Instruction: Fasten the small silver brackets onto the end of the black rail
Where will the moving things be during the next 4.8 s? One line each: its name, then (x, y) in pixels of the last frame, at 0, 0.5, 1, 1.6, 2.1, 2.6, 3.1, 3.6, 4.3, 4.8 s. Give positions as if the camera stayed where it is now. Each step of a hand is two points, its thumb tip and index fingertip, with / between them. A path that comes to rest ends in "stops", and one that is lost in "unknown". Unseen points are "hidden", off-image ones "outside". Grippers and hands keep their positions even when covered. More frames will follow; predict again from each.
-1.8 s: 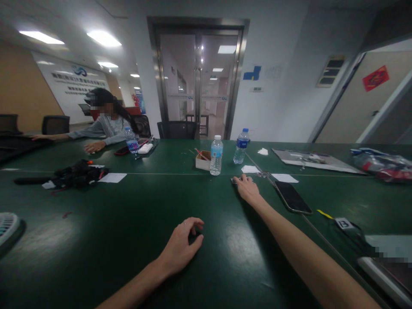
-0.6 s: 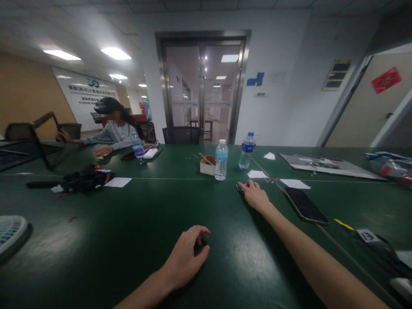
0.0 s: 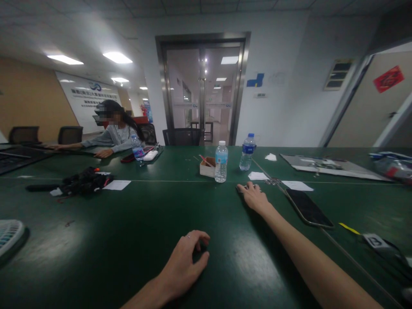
black rail with silver edges: hidden hidden hidden (258, 198) (258, 198) (258, 198) (258, 198) (256, 196) (250, 194) (250, 192)
right hand: (247, 192)/(238, 186) (246, 191)/(239, 185) (249, 191)/(247, 179) (249, 189)/(257, 185) (249, 190)/(259, 183) unknown

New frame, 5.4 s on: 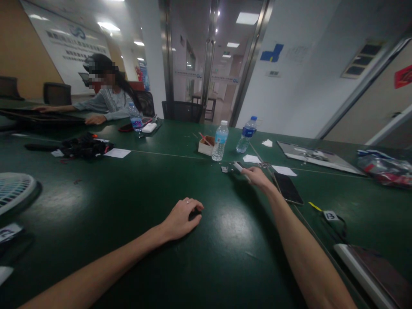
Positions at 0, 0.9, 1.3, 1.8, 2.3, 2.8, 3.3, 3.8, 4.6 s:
black rail with silver edges: (241, 170) (256, 174) (256, 177) (251, 175) (254, 168) (220, 213) (209, 250) stops
small silver bracket: hidden (237, 173) (237, 173) (237, 173) (237, 173) (237, 173) (237, 173) (229, 170) (231, 182)
left hand: (200, 216)/(203, 212) (201, 216)/(204, 211) (200, 216)/(204, 211) (201, 216)/(204, 211) (200, 217)/(204, 211) (197, 206)/(198, 196) (201, 219)/(210, 218) (203, 221)/(212, 220) (204, 221)/(213, 221)
right hand: (241, 171)/(245, 173) (255, 173)/(250, 175) (256, 175)/(249, 177) (252, 172)/(251, 179) (257, 168)/(253, 175) (218, 220)/(226, 219) (237, 168)/(247, 170) (228, 165)/(232, 163) (215, 179)/(217, 170)

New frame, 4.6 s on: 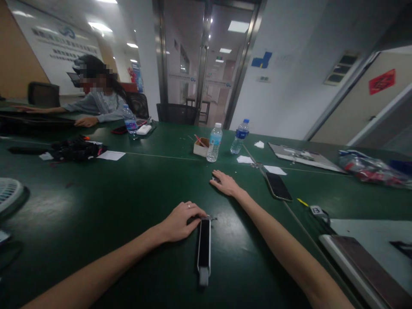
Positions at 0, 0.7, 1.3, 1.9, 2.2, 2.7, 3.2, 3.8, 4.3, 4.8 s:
small silver bracket: (227, 182) (230, 195) (230, 195) (229, 194) (228, 193) (242, 186) hidden hidden (244, 188) (244, 188)
right hand: (212, 180)/(213, 172) (226, 168)/(230, 165) (238, 186)/(229, 180) (233, 201)/(227, 190) (231, 199)/(227, 192) (246, 184)/(247, 189) (238, 195)/(235, 192) (233, 198)/(237, 199) (224, 212)/(223, 213) (221, 222)/(219, 217)

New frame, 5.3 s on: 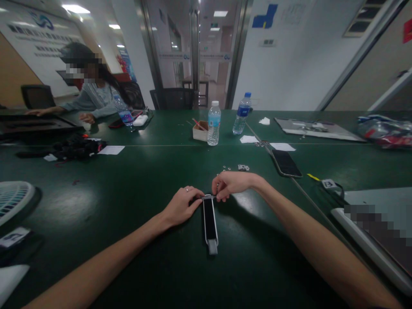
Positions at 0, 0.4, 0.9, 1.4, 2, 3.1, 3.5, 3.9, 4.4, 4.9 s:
right hand: (219, 201)/(215, 197) (214, 199)/(210, 196) (243, 172)/(240, 172) (242, 178)/(241, 178) (240, 179)/(242, 179) (221, 200)/(223, 200) (221, 202)/(222, 200) (217, 204)/(217, 199) (218, 202)/(217, 199) (233, 168)/(230, 168)

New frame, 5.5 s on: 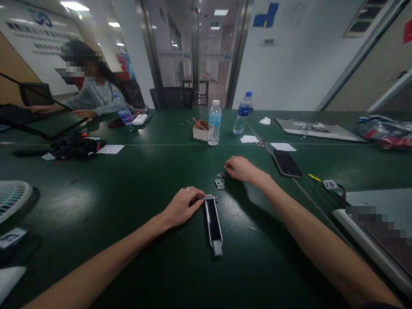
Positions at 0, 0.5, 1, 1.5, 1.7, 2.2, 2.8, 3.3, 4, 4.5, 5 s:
right hand: (228, 169)/(226, 171) (222, 194)/(219, 196) (223, 198)/(219, 199) (221, 198)/(220, 201) (219, 199)/(216, 199) (235, 173)/(233, 173) (236, 179)/(237, 179) (224, 198)/(223, 197) (219, 204)/(218, 198) stops

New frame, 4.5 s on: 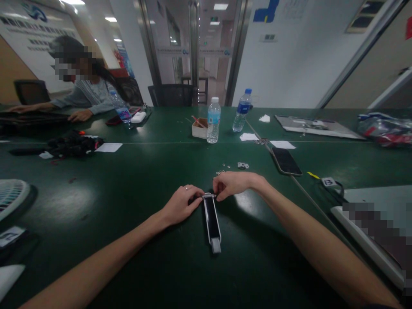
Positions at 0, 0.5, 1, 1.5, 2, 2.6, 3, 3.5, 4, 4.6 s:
right hand: (219, 201)/(216, 195) (218, 200)/(217, 196) (227, 181)/(226, 178) (233, 175)/(231, 174) (231, 176)/(233, 176) (232, 180)/(234, 181) (227, 193)/(225, 191) (222, 198)/(219, 196) (220, 193)/(216, 187) (230, 176)/(230, 175)

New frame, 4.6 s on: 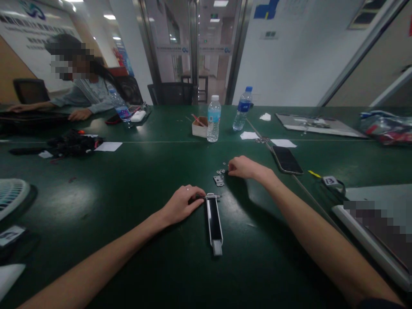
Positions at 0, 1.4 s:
left hand: (202, 201)/(206, 198) (200, 198)/(199, 191)
right hand: (231, 175)/(230, 173) (203, 192)/(201, 188)

